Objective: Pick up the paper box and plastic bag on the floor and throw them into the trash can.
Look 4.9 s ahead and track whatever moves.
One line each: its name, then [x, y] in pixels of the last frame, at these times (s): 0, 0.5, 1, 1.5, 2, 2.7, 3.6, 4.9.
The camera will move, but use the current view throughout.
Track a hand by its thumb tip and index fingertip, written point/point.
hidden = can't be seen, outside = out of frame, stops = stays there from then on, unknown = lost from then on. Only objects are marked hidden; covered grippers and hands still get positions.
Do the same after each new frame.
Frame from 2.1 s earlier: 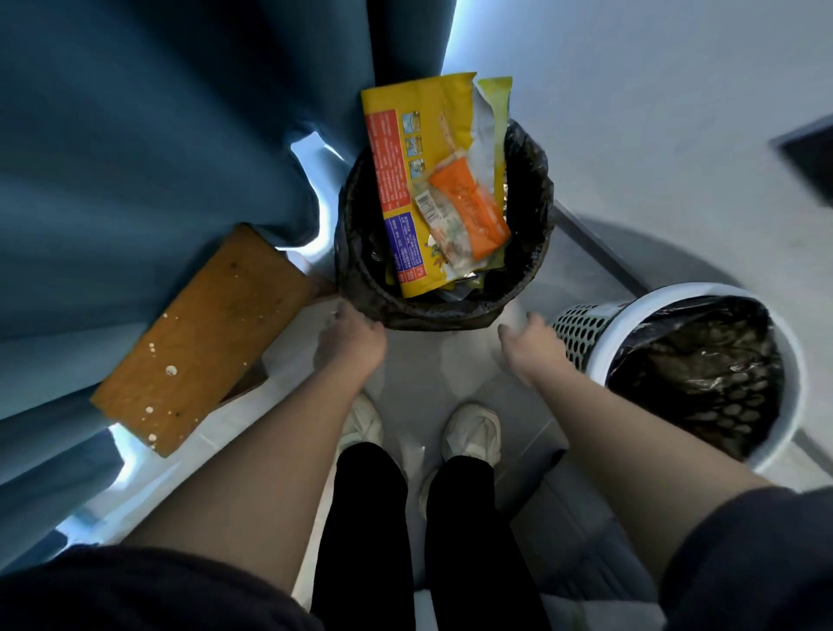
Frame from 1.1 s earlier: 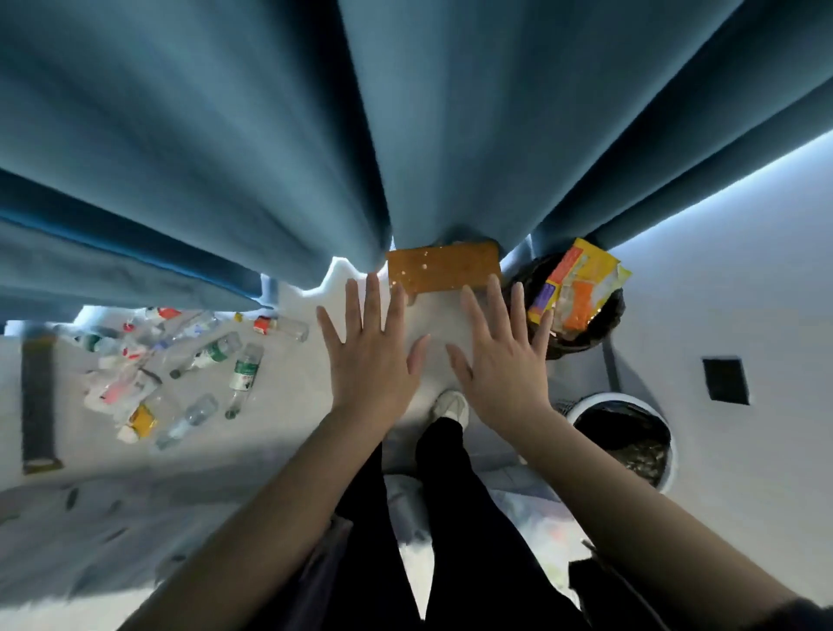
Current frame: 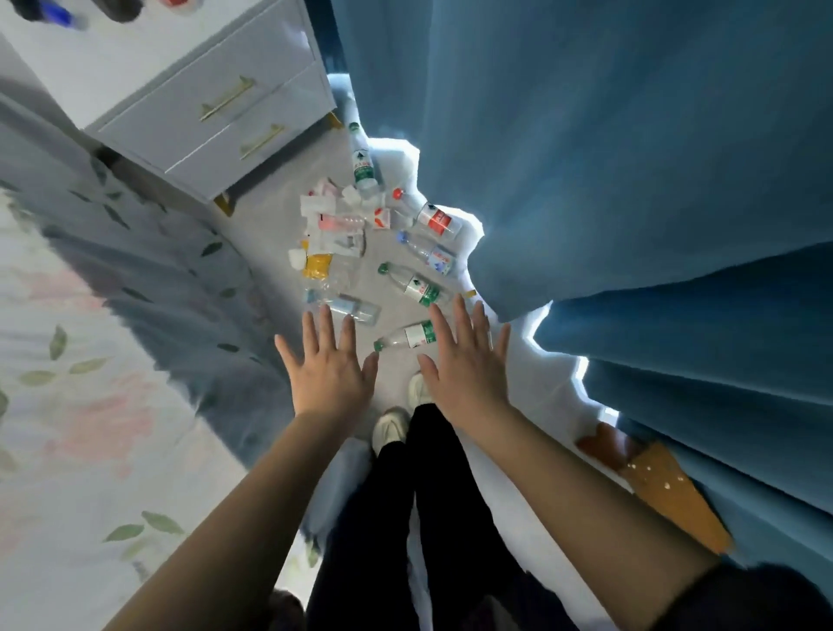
small yellow snack bag: [316, 264] [316, 264] [316, 264] [326, 265] [311, 256] [292, 236] [320, 233] outside
white snack packaging bag: [335, 239] [335, 239] [335, 239] [323, 239] [324, 230] [322, 217] [424, 198] outside
left hand: [375, 346]/[345, 309] [346, 281]/[317, 260] [327, 258]/[293, 242] [312, 257]/[310, 258] [295, 248]/[292, 251] [280, 214]/[276, 217] [304, 175]/[304, 182] outside
right hand: [421, 351]/[434, 302] [374, 271]/[373, 235] [346, 263]/[337, 233] [337, 255]/[328, 227] [344, 243]/[331, 230] [359, 224]/[334, 206] [492, 254]/[466, 168] outside

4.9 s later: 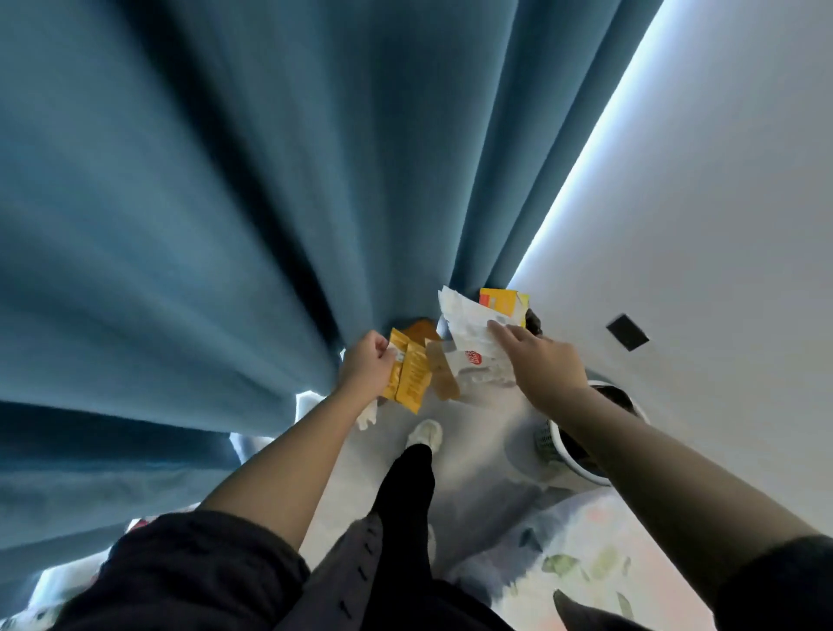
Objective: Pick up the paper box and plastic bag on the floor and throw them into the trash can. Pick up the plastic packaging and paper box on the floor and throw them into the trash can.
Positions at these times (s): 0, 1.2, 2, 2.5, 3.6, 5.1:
small yellow snack bag: [409, 371] [491, 317] [493, 325] [493, 325] [493, 325] hidden
white snack packaging bag: [474, 338] [505, 333] [494, 341] [502, 343] [502, 343] hidden
left hand: [392, 347]/[387, 350] [481, 323]/[479, 323] [484, 350]/[494, 320] [495, 336]/[502, 304] [312, 462]/[248, 441] outside
right hand: [522, 359]/[494, 313] [508, 354]/[505, 331] [494, 356]/[496, 335] [511, 347]/[517, 326] [364, 428]/[341, 380] outside

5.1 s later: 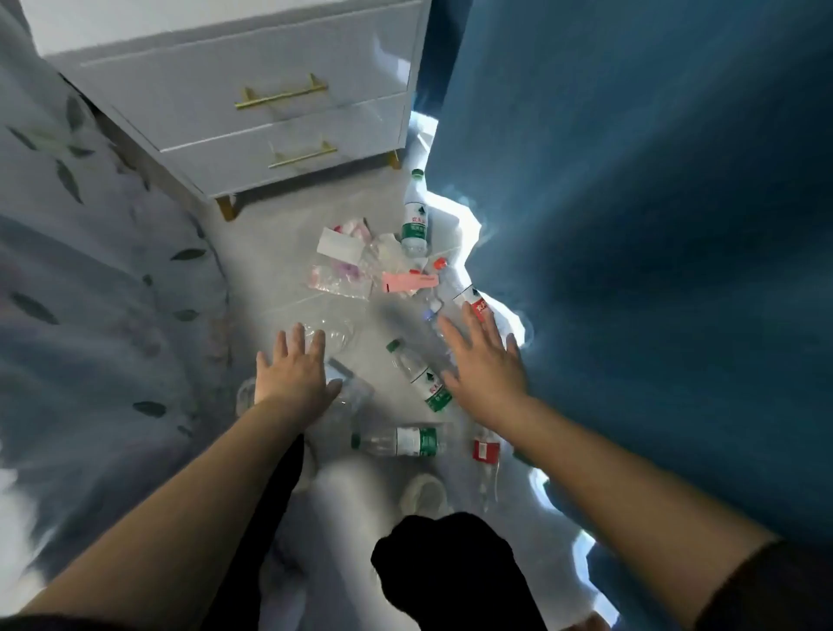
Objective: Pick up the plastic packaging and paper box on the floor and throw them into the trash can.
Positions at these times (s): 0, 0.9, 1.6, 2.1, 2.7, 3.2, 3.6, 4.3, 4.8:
crumpled clear plastic bag: [325, 330] [335, 321] [342, 297] [376, 288] [348, 308] [315, 287] [313, 293] [410, 380] outside
flat pink paper box: [409, 281] [388, 270] [402, 271] [416, 271] [381, 288] [383, 277] [386, 295] [576, 409] outside
left hand: [342, 374]/[316, 322] [324, 321]/[324, 310] [331, 289]/[346, 273] [362, 286]/[374, 264] [340, 305]/[354, 290] [309, 294]/[301, 272] [294, 298]/[299, 293] [408, 390]/[410, 376] outside
right hand: [444, 364]/[443, 310] [401, 270]/[396, 265] [399, 274]/[415, 258] [406, 274]/[430, 269] [394, 288]/[393, 270] [394, 288]/[393, 276] [391, 304]/[392, 295] [608, 457]/[616, 444] outside

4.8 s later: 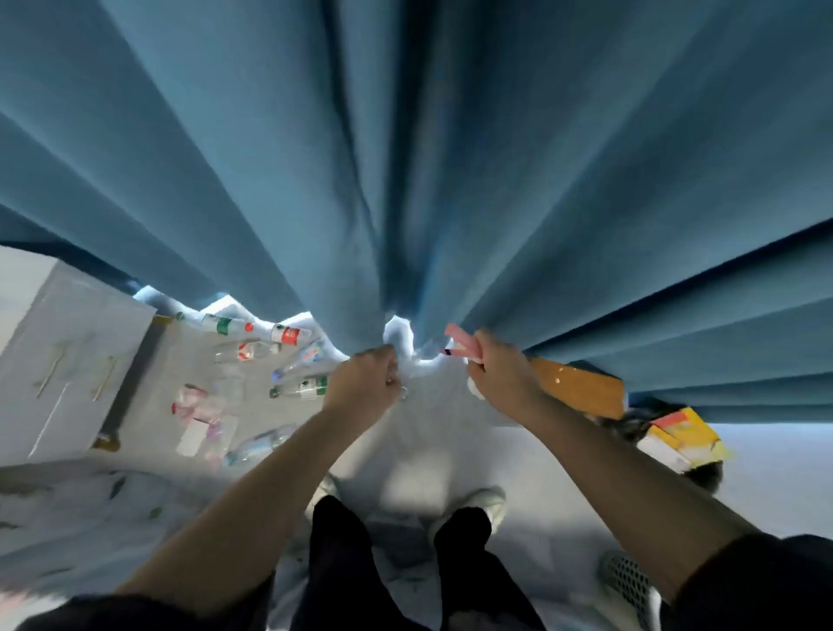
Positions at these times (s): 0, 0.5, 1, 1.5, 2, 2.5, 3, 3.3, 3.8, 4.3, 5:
crumpled clear plastic bag: [406, 377] [683, 424] [755, 467] [676, 456] [657, 456] stops
flat pink paper box: [462, 342] [734, 448] [813, 514] [707, 478] [690, 468] stops
left hand: [390, 377]/[388, 374] [679, 423]/[685, 422] [764, 456]/[776, 452] [684, 449]/[682, 442] [674, 460]/[695, 430] [765, 489]/[772, 433] [704, 466]/[679, 408] [515, 446]/[473, 402] [295, 460]/[246, 444] [199, 449]/[159, 453] [213, 428]/[178, 420]
right hand: [472, 358]/[475, 352] [765, 471]/[768, 466] [831, 527]/outside [716, 484]/[717, 489] [695, 482]/[725, 477] [802, 520]/outside [738, 477]/[763, 440] [568, 431]/[582, 384] [353, 422]/[346, 372] [236, 388]/[212, 358] [234, 405]/[209, 386]

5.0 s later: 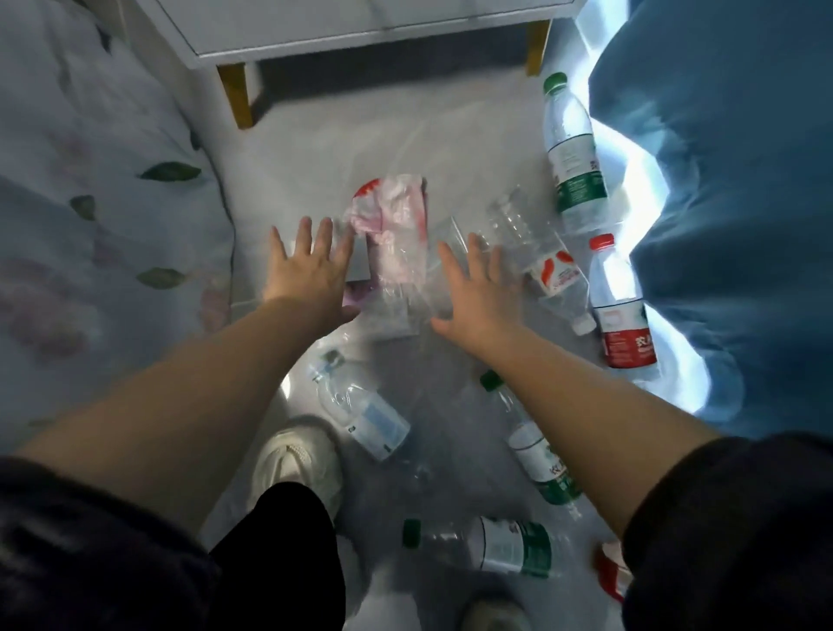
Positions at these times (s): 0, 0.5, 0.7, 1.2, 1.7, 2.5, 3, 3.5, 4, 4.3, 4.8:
flat white paper box: [355, 260] [355, 279] [348, 273] [339, 266] hidden hidden hidden hidden outside outside outside
clear plastic packaging: [446, 247] [454, 243] [448, 253] [510, 335] hidden hidden hidden hidden outside outside outside
left hand: [362, 302]/[347, 220] [347, 301]/[339, 253] [344, 287]/[332, 256] [309, 268]/[299, 290] unknown
right hand: [430, 316]/[446, 238] [452, 286]/[446, 246] [465, 273]/[466, 242] [537, 380]/[539, 333] unknown

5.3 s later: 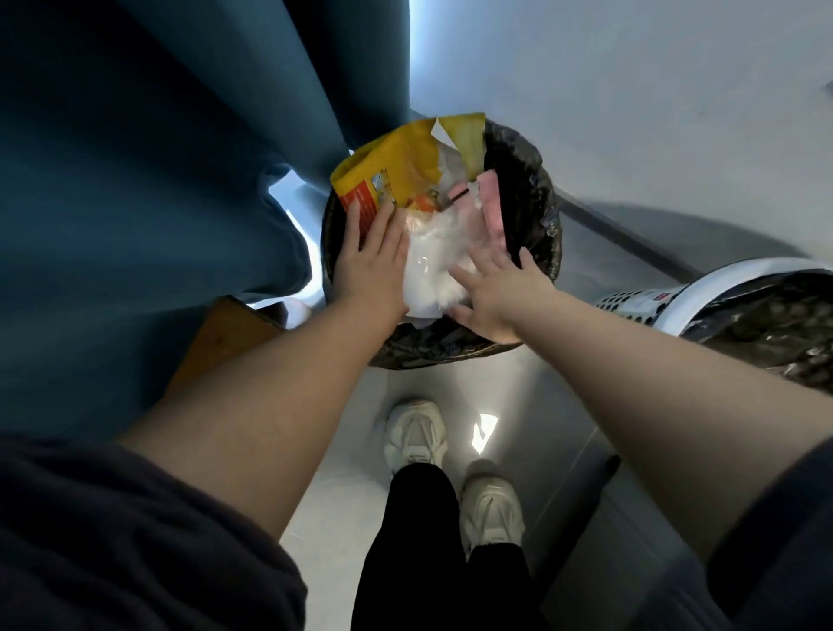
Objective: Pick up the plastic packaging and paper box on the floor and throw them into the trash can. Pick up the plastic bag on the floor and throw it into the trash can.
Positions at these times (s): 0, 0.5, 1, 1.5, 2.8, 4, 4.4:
flat white paper box: [428, 271] [457, 292] [457, 292] [457, 292] hidden hidden hidden
clear plastic packaging: [444, 251] [470, 272] [470, 272] [470, 272] hidden hidden hidden

